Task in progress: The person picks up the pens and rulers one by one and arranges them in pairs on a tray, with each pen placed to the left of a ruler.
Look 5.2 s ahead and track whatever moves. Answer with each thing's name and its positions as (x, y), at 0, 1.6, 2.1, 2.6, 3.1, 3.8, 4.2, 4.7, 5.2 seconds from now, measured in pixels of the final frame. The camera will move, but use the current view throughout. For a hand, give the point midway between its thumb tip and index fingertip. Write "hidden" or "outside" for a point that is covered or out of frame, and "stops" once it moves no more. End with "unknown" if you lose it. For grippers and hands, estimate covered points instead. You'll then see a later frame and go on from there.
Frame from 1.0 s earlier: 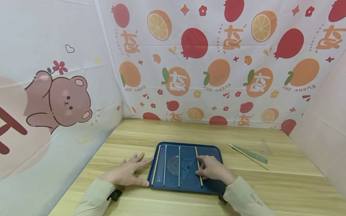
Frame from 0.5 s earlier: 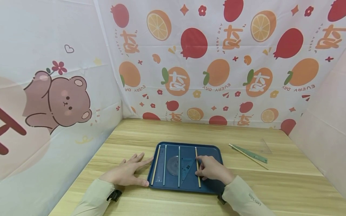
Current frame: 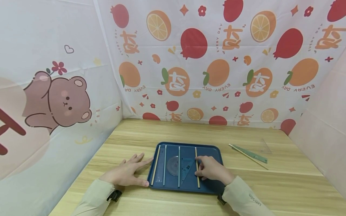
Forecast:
right hand: (186, 167) (217, 150) (233, 146) (247, 145) (255, 147) (257, 156) (254, 155) (252, 151) (252, 150)

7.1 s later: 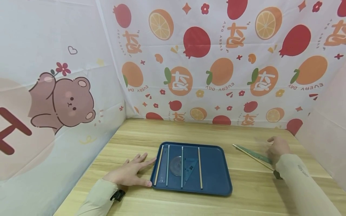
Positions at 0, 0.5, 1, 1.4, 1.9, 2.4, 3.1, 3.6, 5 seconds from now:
clear triangle ruler: (265, 145) (265, 144) (264, 144) (264, 144) (263, 143) (261, 143) (257, 143) (253, 143) (242, 148)
right hand: (261, 147) (264, 145) (263, 144) (263, 142) (260, 141) (257, 141) (250, 141) (246, 143) (237, 150)

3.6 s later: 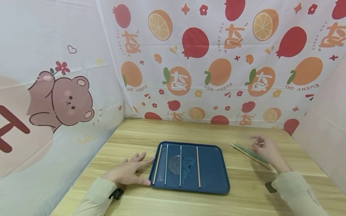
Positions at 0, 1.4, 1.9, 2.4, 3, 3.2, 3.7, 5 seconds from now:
clear triangle ruler: (251, 143) (240, 147) (236, 149) (232, 151) (222, 156) (220, 156) (218, 158) (211, 161)
right hand: (244, 142) (234, 149) (230, 151) (226, 152) (219, 155) (217, 156) (213, 157) (206, 162)

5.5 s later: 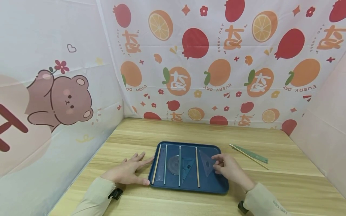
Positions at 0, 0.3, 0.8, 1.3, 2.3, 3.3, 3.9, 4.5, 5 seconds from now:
right hand: (204, 164) (202, 166) (201, 168) (200, 170) (199, 171) (200, 172) (200, 172) (205, 168) (215, 158)

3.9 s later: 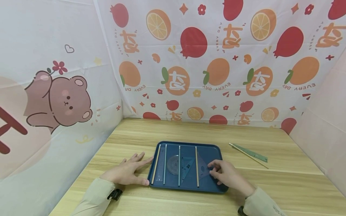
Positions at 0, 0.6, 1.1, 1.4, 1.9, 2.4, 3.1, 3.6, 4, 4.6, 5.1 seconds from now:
right hand: (200, 172) (205, 167) (214, 157) (220, 153) (229, 151) (233, 150) (241, 151) (240, 153) (241, 155) (240, 158) (237, 160)

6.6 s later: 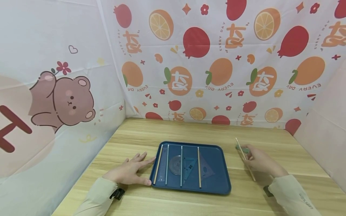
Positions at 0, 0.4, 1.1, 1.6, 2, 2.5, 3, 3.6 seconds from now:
yellow wooden pencil: (245, 160) (241, 159) (234, 160) (227, 160) (222, 162) (216, 165) (213, 168) (212, 168)
right hand: (233, 155) (230, 155) (223, 154) (216, 155) (210, 156) (205, 159) (202, 162) (201, 163)

